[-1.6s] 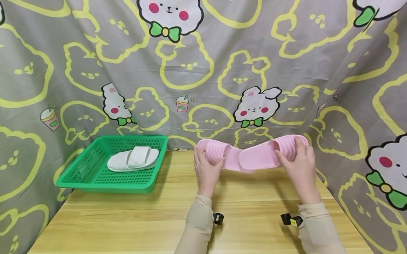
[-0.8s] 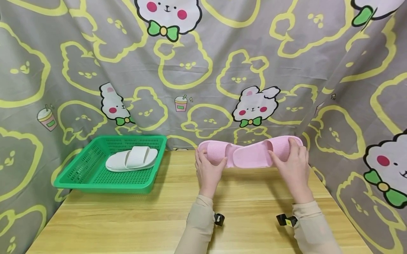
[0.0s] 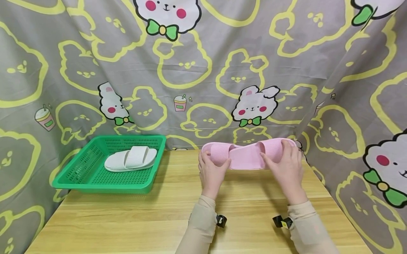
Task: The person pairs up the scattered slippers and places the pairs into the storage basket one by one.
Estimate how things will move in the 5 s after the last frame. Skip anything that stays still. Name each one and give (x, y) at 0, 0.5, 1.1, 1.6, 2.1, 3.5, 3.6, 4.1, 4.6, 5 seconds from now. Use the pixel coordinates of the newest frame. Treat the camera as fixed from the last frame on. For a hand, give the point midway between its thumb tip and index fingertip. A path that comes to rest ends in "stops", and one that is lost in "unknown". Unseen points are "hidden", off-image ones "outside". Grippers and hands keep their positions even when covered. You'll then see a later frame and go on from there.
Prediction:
pink slipper: (263, 154) (260, 154) (257, 152) (253, 151) (251, 155) stops
right hand: (274, 149) (271, 150) (264, 152) (259, 153) (255, 157) (254, 159) (254, 159) (251, 161) (252, 160) (256, 161)

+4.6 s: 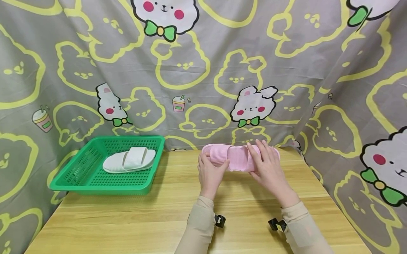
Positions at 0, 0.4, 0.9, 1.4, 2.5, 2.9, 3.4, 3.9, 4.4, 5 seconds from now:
pink slipper: (223, 155) (222, 155) (223, 155) (223, 155) (226, 155) (227, 155) (230, 154) (232, 157) (231, 160) (231, 161)
left hand: (220, 159) (219, 159) (219, 159) (220, 159) (223, 159) (223, 159) (222, 154) (229, 159) (229, 162) (227, 164)

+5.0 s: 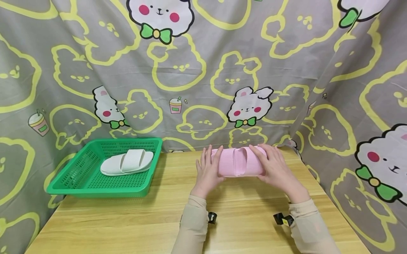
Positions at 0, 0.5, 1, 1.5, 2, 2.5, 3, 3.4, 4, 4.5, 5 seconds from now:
pink slipper: (228, 162) (228, 162) (227, 162) (228, 162) (229, 162) (229, 162) (229, 161) (231, 159) (234, 156) stops
pink slipper: (251, 162) (250, 162) (250, 162) (250, 162) (251, 162) (251, 162) (253, 161) (255, 160) (260, 158) stops

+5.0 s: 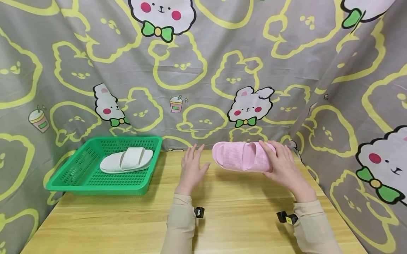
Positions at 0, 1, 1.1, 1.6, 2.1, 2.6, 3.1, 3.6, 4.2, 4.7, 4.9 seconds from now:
pink slipper: (234, 156) (232, 157) (231, 157) (228, 159) (225, 161) (223, 161) (218, 164) (216, 166) (212, 167) (208, 170) (206, 172)
pink slipper: (259, 157) (258, 158) (257, 158) (253, 160) (250, 161) (248, 162) (244, 164) (241, 166) (237, 167) (232, 169) (231, 170)
left hand: (207, 154) (196, 158) (194, 159) (183, 164) (174, 170) (160, 173) (147, 178) (129, 176) (109, 176) (103, 178) (104, 179)
right hand: (263, 159) (261, 160) (261, 160) (256, 161) (253, 162) (251, 163) (246, 165) (243, 166) (239, 168) (235, 170) (233, 171)

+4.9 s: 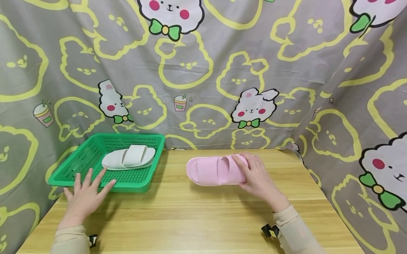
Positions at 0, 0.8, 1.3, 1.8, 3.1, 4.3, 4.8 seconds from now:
pink slipper: (209, 171) (200, 170) (194, 163) (187, 160) (174, 146) (155, 141) (148, 139)
pink slipper: (234, 171) (224, 169) (218, 162) (211, 160) (198, 147) (178, 142) (172, 140)
right hand: (236, 172) (227, 170) (221, 163) (214, 160) (200, 148) (182, 142) (175, 140)

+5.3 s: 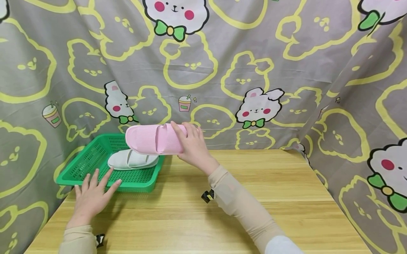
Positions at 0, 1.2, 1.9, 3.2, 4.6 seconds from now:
pink slipper: (148, 138) (133, 143) (124, 144) (120, 147) (116, 161)
pink slipper: (171, 140) (154, 142) (144, 142) (137, 145) (130, 158)
right hand: (174, 139) (155, 141) (146, 141) (139, 141) (133, 154)

